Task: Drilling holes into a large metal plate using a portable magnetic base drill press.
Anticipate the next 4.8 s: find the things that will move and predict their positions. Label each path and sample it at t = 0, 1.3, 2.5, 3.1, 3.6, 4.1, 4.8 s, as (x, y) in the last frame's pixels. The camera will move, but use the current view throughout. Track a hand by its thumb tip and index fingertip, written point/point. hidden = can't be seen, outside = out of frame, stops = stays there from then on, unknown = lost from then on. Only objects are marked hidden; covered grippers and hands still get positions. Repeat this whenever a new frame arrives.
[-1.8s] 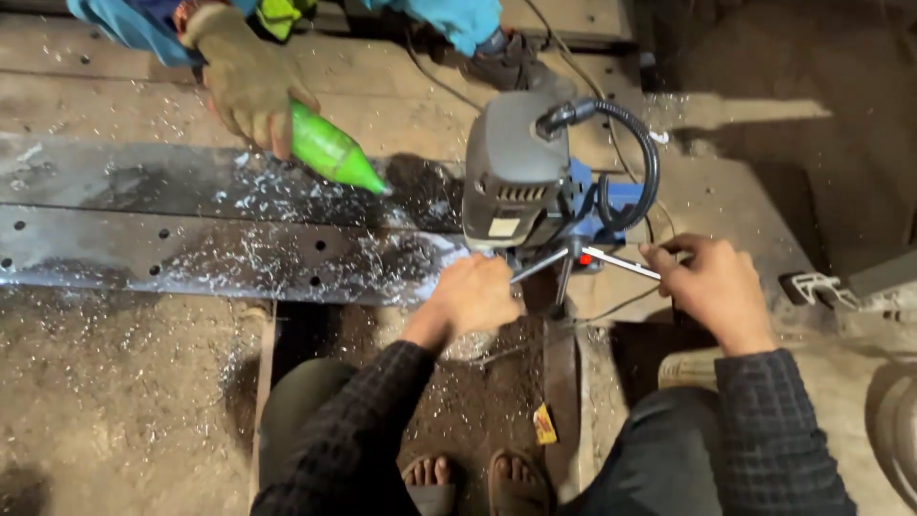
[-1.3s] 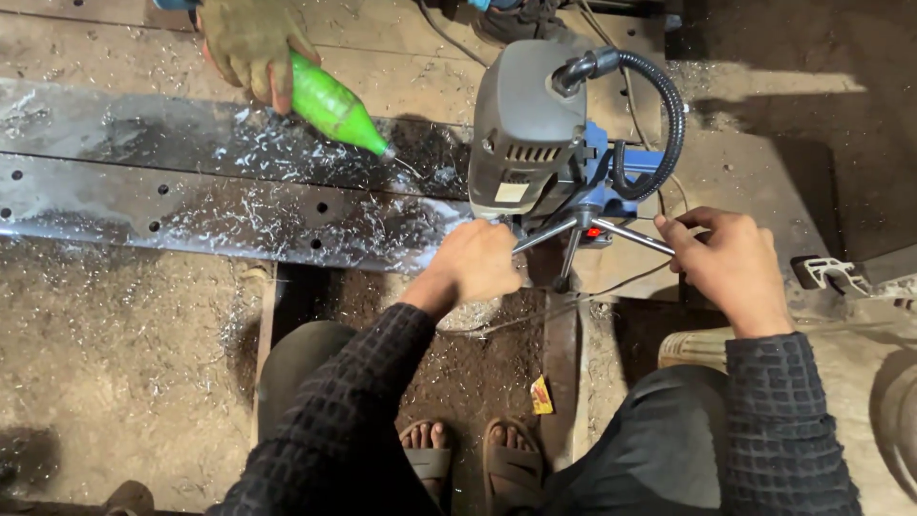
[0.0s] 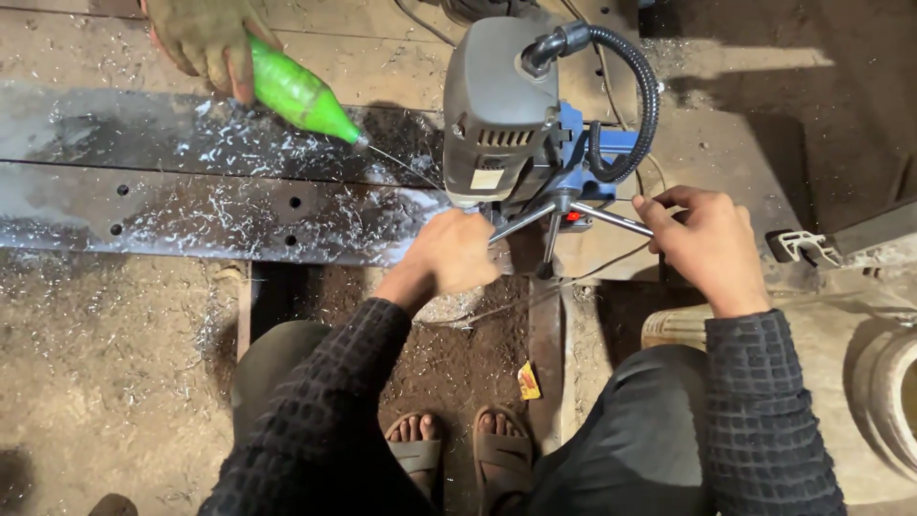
left hand: (486, 265)/(471, 250) (484, 264)/(474, 250) (481, 258)/(475, 253) (484, 259)/(477, 253) (487, 259)/(478, 249) (469, 206)/(467, 236) (483, 228)/(465, 249)
right hand: (641, 202)/(649, 215) (640, 201)/(651, 215) (659, 185)/(657, 211) (651, 195)/(655, 216) stops

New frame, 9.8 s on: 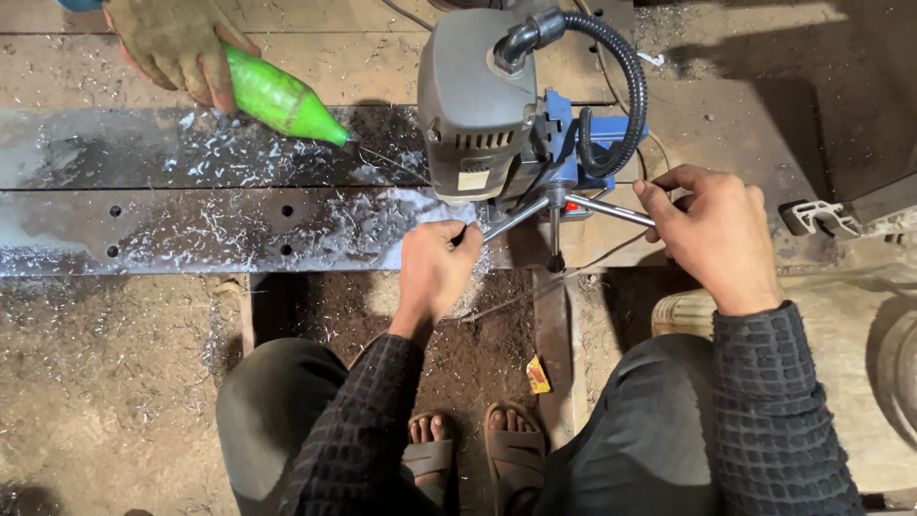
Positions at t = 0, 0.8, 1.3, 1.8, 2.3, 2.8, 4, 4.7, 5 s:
left hand: (476, 227)/(461, 251) (476, 230)/(466, 249) (477, 229)/(467, 250) (476, 232)/(468, 249) (477, 233)/(467, 250) (477, 232)/(469, 250) (492, 222)/(463, 259) (510, 251)/(477, 249) (512, 239)/(480, 253)

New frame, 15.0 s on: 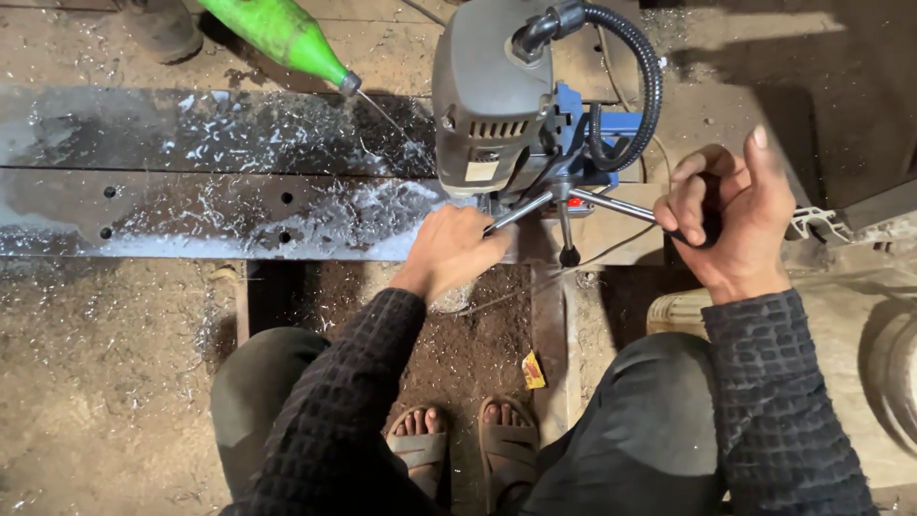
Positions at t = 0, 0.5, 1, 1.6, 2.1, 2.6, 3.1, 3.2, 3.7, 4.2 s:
right hand: (768, 135)/(687, 179) (773, 133)/(702, 192) stops

